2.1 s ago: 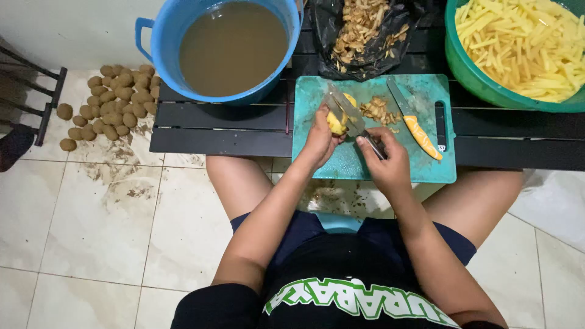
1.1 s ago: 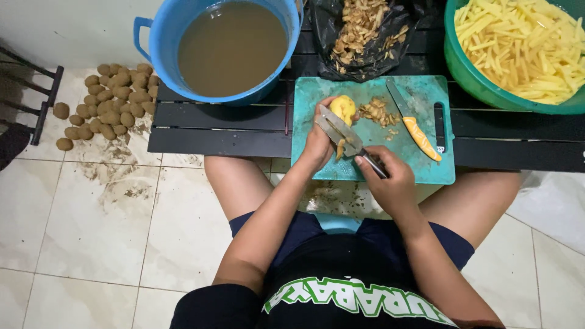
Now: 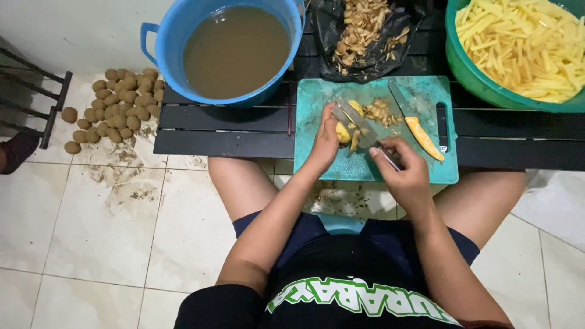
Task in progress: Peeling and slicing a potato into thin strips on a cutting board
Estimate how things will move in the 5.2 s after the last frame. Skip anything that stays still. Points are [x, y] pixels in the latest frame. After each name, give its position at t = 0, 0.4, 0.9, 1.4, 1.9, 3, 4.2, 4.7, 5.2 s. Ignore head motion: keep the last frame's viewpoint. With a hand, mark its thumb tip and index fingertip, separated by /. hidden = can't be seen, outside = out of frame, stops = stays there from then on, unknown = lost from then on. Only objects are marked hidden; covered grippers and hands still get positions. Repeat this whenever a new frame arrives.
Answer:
yellow peeled potato: [347, 122] [359, 129] [346, 115] [347, 119] [346, 113] [333, 110] [342, 121] [340, 114] [338, 121]
wide metal peeler with black handle: [367, 135] [388, 112] [364, 140] [374, 123] [364, 146] [350, 148] [381, 104] [361, 135] [359, 126]
left hand: [332, 117]/[339, 100] [347, 121]/[362, 107] [330, 106]/[342, 98] [335, 107]/[345, 99] [331, 112]/[341, 100] [312, 100]/[328, 98] [331, 107]/[340, 102] [319, 103]/[332, 97] [321, 106]/[333, 99]
right hand: [371, 152]/[376, 149] [394, 125]/[397, 127] [371, 157]/[377, 151] [379, 139]/[382, 139] [364, 162]/[371, 159] [352, 161]/[361, 157] [386, 123]/[393, 122] [364, 153]/[374, 147] [361, 143]/[367, 140]

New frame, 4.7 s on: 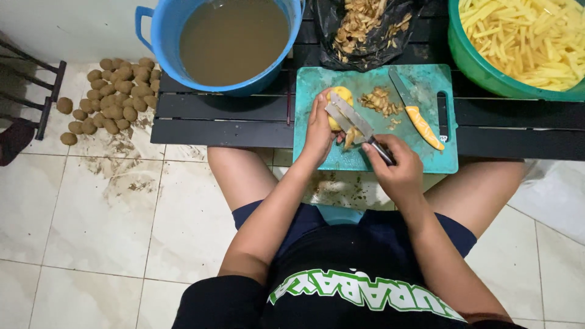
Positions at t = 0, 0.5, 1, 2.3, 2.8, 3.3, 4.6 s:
yellow peeled potato: [339, 107] [337, 115] [339, 114] [342, 115] [335, 107] [338, 112] [343, 119]
wide metal peeler with black handle: [360, 129] [358, 120] [361, 104] [379, 114] [357, 137] [358, 131] [375, 102]
left hand: [317, 96]/[331, 90] [319, 98]/[332, 92] [322, 100]/[335, 94] [331, 103]/[335, 95] [314, 100]/[326, 92] [322, 100]/[334, 93] [328, 103]/[342, 95]
right hand: [364, 147]/[373, 141] [361, 137]/[366, 134] [365, 123]/[368, 123] [386, 136]/[388, 136] [363, 154]/[372, 149] [364, 147]/[372, 147] [380, 121]/[387, 122]

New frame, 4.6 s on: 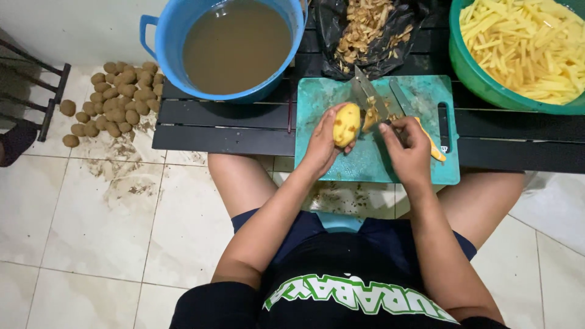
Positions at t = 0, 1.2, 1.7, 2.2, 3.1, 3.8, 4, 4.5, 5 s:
yellow peeled potato: [346, 125] [341, 117] [340, 131] [339, 118] [341, 126] [347, 104] [360, 112] [342, 112] [336, 118]
wide metal peeler with black handle: [378, 109] [361, 152] [362, 134] [353, 151] [366, 130] [378, 115] [381, 116] [415, 108] [394, 146]
left hand: [331, 109]/[344, 102] [329, 109]/[332, 107] [334, 108]/[340, 105] [321, 110]/[327, 107] [326, 110]/[329, 111] [362, 105]/[351, 86] [377, 114]/[367, 97] [357, 115]/[347, 96] [347, 116]/[337, 101]
right hand: [382, 128]/[390, 129] [363, 167]/[374, 167] [367, 151]/[376, 152] [357, 166]/[367, 169] [366, 150]/[376, 153] [387, 140]/[393, 128] [384, 139]/[392, 128] [418, 135]/[429, 125] [402, 167]/[406, 154]

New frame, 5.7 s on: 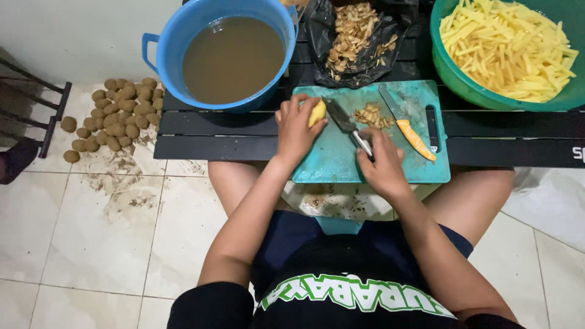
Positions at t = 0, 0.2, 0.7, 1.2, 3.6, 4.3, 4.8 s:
wide metal peeler with black handle: [348, 128] [347, 124] [336, 118] [328, 120] [330, 131] stops
knife with orange handle: [404, 124] [404, 124] [398, 120] [411, 115] [420, 108] stops
small heap of potato peels: [372, 116] [372, 116] [372, 116] [372, 116] [365, 13] hidden hidden
left hand: [327, 124]/[320, 101] [329, 128]/[321, 99] [359, 148]/[359, 130] [348, 149]/[348, 138] [376, 4]/outside outside [368, 11]/outside
right hand: [358, 153]/[362, 135] [354, 149]/[360, 132] [400, 141]/[412, 129] [416, 136]/[426, 123] [424, 132]/[435, 122] stops

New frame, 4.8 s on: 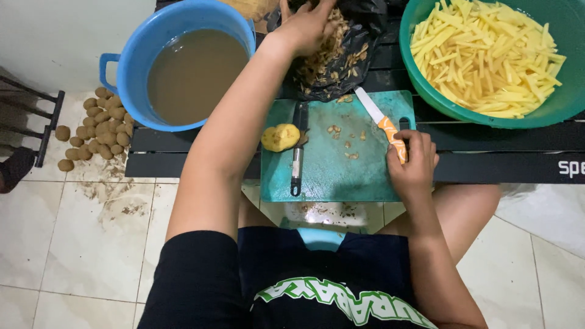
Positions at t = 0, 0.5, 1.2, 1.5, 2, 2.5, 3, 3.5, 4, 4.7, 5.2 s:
knife with orange handle: [385, 123] [387, 128] [387, 129] [386, 129] [384, 131] [378, 137] [375, 162] [364, 177] [364, 188] [339, 181] [329, 58]
few small peel scraps: [345, 137] [345, 137] [345, 137] [345, 137] [351, 141] [336, 151] [336, 151] [336, 151] [336, 151] [332, 146] [311, 31]
left hand: [332, 24]/outside [335, 42]/[357, 22] [345, 95]/[343, 93] [343, 85]/[346, 85] [347, 178]/[355, 153] [325, 137]/[323, 111] [268, 120]/[300, 103] [254, 123]/[297, 104] [325, 129]/[340, 113] [305, 129]/[323, 105] outside/[309, 7]
right hand: [391, 150]/[398, 137] [389, 155]/[397, 140] [386, 154]/[398, 140] [386, 154]/[396, 141] [384, 156]/[394, 141] [377, 151]/[383, 135] [375, 174]/[380, 160] [363, 190]/[369, 176] [364, 202]/[371, 190] [341, 191]/[346, 178] [334, 73]/[335, 56]

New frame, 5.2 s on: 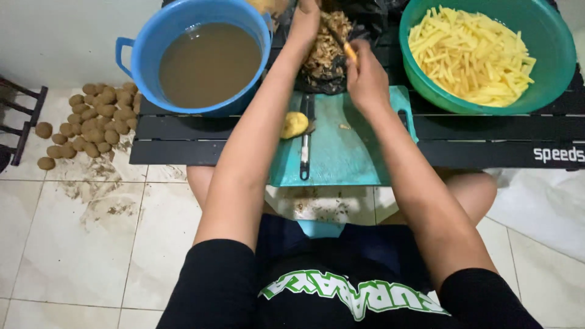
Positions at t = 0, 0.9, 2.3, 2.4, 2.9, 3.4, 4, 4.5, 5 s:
knife with orange handle: [347, 48] [372, 46] [354, 72] [354, 72] [370, 90] [386, 127] [374, 138] [387, 137] [375, 125]
left hand: outside/[320, 7] [265, 3]/outside outside outside [347, 40]/[350, 0] [341, 55]/[341, 30] [313, 117]/[320, 105] [304, 128]/[312, 121] [301, 132]/[309, 126]
right hand: [351, 62]/[353, 46] [374, 60]/[378, 47] [356, 86]/[359, 71] [356, 86]/[360, 72] [374, 102]/[376, 91] [394, 137]/[393, 126] [385, 145]/[379, 135] [397, 141]/[393, 134] [383, 127]/[381, 121]

